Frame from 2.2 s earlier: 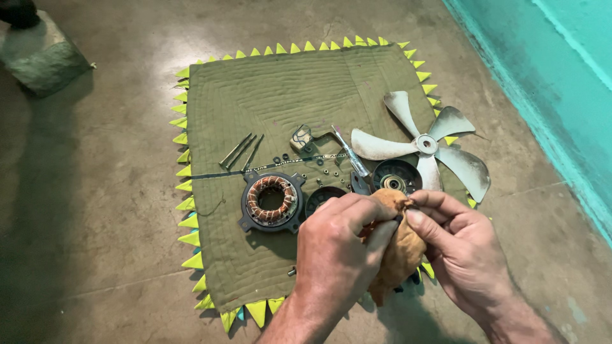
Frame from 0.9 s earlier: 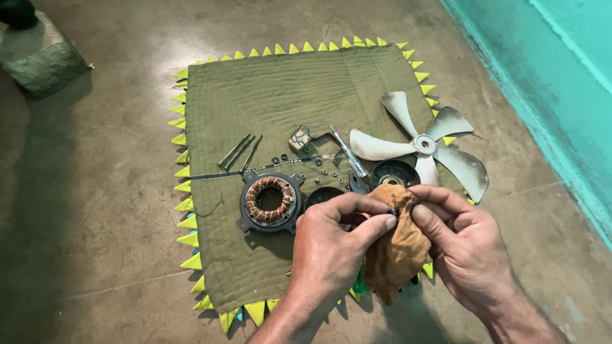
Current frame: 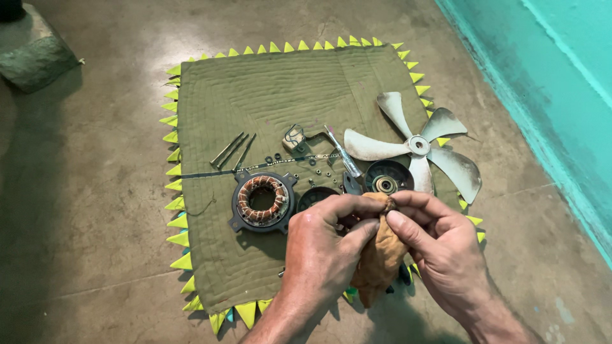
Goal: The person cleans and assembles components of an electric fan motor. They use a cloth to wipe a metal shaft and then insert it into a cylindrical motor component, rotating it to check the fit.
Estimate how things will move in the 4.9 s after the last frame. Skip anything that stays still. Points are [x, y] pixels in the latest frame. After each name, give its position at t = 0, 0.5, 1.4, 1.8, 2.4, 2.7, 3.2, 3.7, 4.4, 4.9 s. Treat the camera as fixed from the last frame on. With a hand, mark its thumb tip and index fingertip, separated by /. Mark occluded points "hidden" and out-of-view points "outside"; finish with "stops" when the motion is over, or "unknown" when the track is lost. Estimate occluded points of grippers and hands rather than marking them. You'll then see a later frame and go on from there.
left hand: [375, 223]/[377, 204] [375, 230]/[371, 217] [378, 231]/[375, 210] [374, 224]/[369, 205] [370, 224]/[370, 208] [374, 225]/[371, 208] [373, 224]/[377, 201] [376, 223]/[377, 204] [380, 225]/[373, 214] [379, 224]/[378, 215]

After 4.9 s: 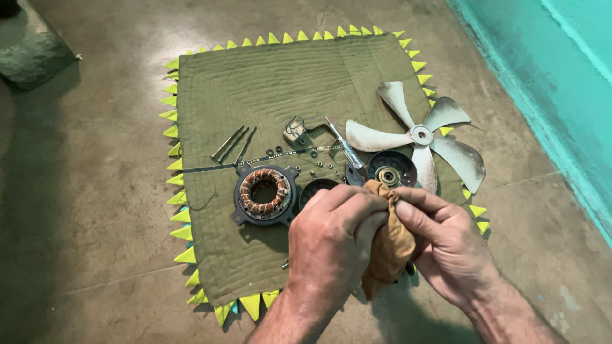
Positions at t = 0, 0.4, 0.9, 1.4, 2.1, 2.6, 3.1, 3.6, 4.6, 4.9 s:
small black washer: hidden hidden hidden hidden [386, 203] hidden hidden hidden [368, 195] [366, 197]
left hand: [382, 213]/[381, 204] [380, 212]/[380, 203] [383, 217]/[383, 206] [386, 218]/[389, 207] [386, 214]/[381, 201] [384, 217]/[383, 198] [381, 218]/[383, 199] [380, 218]/[382, 201] [364, 202]/[363, 190] [355, 194]/[356, 191]
right hand: [408, 207]/[394, 195] [408, 206]/[394, 194] [410, 210]/[402, 198] [417, 202]/[406, 189] [426, 199]/[410, 177] [409, 209]/[398, 188] [405, 212]/[396, 194] [401, 215]/[393, 195] [418, 198]/[413, 184] [401, 205]/[397, 190]

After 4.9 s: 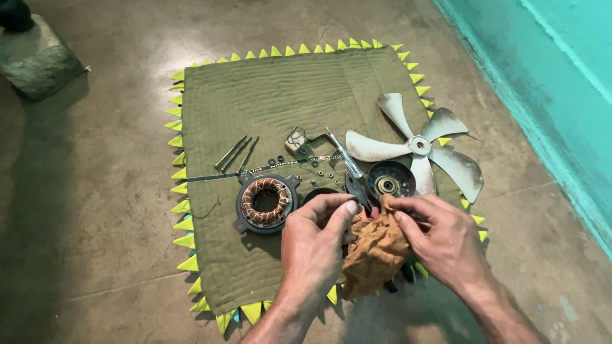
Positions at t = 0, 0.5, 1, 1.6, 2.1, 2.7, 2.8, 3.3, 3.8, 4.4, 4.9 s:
small black washer: [364, 206] [361, 208] [358, 211] [356, 212] [323, 184] [296, 161] [291, 161] [271, 155] [263, 153] stops
left hand: [353, 204]/[354, 200] [349, 205]/[349, 205] [358, 217]/[358, 219] [343, 210]/[345, 212] [340, 236]/[337, 225] [337, 263]/[326, 248] [333, 252]/[325, 244] [339, 249]/[331, 246] [346, 248]/[333, 245] [344, 247]/[331, 241] [336, 247]/[330, 240]
right hand: [398, 214]/[394, 200] [380, 218]/[391, 189] [368, 231]/[366, 208] [361, 223]/[360, 203] [324, 193]/[323, 174] [297, 167]/[295, 151] [292, 167]/[289, 151] [271, 161]/[271, 146] [263, 159]/[259, 147] [259, 156]/[262, 146] [262, 152]/[263, 142]

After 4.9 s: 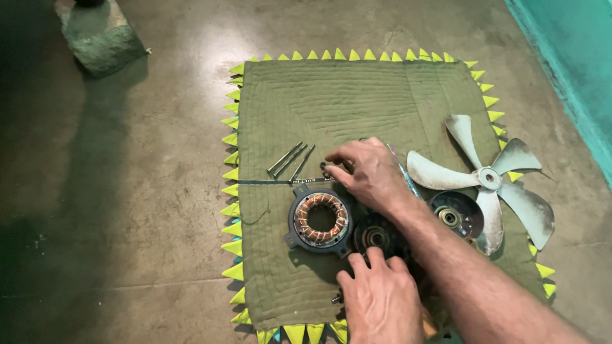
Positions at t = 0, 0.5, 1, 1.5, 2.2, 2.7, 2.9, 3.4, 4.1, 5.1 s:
orange-brown cloth: [440, 301] [440, 301] [440, 301] [437, 303] [447, 296] [494, 281] [485, 313] stops
metal rotor with shaft: hidden hidden hidden hidden [381, 283] [384, 289] [395, 286] [406, 257] [410, 244] [430, 245]
small brown sleeve: hidden hidden hidden hidden [389, 282] [393, 288] [404, 282] [435, 265] [452, 254] hidden
left hand: [398, 283]/[390, 273] [397, 279]/[389, 246] [395, 273]/[389, 242] [377, 258]/[379, 230] [372, 307]/[359, 281] [375, 296]/[367, 276] [390, 298]/[381, 262] [411, 279]/[404, 233] [422, 268]/[410, 222] [447, 276]/[425, 223]
right hand: [328, 169]/[330, 158] [410, 206]/[410, 187] [433, 278]/[435, 251] [428, 289]/[430, 256] [427, 309]/[426, 264] [415, 313]/[416, 273] [414, 312]/[412, 274] [437, 279]/[435, 246] [454, 269]/[451, 248] [451, 264]/[444, 248]

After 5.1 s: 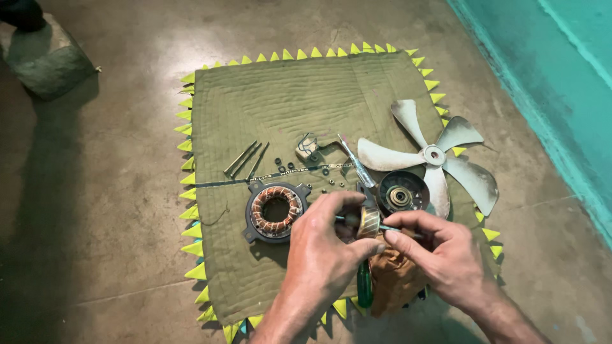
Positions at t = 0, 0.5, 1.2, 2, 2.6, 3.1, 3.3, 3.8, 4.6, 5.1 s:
metal rotor with shaft: [369, 223] [381, 221] [379, 224] [377, 222] [368, 226] [364, 222] [363, 221] [357, 219] [349, 216] [342, 217]
small brown sleeve: hidden hidden hidden hidden hidden [406, 226] [404, 223] [411, 220] [416, 215] [425, 206]
left hand: [380, 247]/[359, 202] [363, 235]/[369, 202] [361, 230]/[366, 206] [354, 229]/[362, 207] [384, 258]/[362, 202] [368, 244]/[361, 201] [366, 243]/[357, 201] [363, 239]/[351, 198] [355, 237]/[344, 193] [349, 236]/[336, 196]
right hand: [391, 238]/[387, 224] [403, 229]/[396, 222] [401, 232]/[394, 224] [402, 235]/[395, 220] [397, 235]/[393, 225] [400, 240]/[392, 214] [401, 238]/[395, 216] [408, 233]/[400, 211] [415, 227]/[408, 208] [431, 218]/[417, 195]

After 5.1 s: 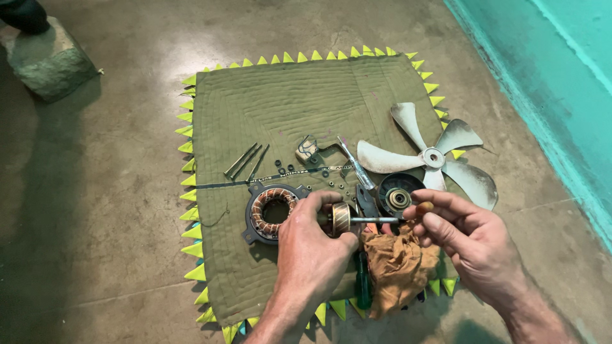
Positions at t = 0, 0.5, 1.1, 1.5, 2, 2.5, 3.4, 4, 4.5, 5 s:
metal rotor with shaft: [341, 219] [343, 226] [340, 230] [344, 229] [353, 226] [346, 224] [341, 226] [336, 247] [340, 261] [342, 263]
small brown sleeve: [425, 207] [420, 212] [418, 212] [419, 212] [424, 215] [417, 220] [414, 217] [402, 218] stops
left hand: [349, 238]/[336, 197] [350, 242]/[336, 210] [349, 249]/[332, 214] [352, 250]/[337, 209] [362, 251]/[353, 209] [361, 246]/[342, 207] [352, 248]/[337, 203] [330, 263]/[323, 235] [330, 273]/[322, 239] [331, 275]/[320, 254]
right hand: [431, 219]/[417, 196] [424, 224]/[417, 205] [422, 223]/[411, 205] [419, 223]/[411, 205] [426, 228]/[418, 206] [418, 234]/[410, 212] [417, 229]/[408, 208] [408, 230]/[403, 212] [407, 229]/[404, 214] [404, 231]/[404, 209]

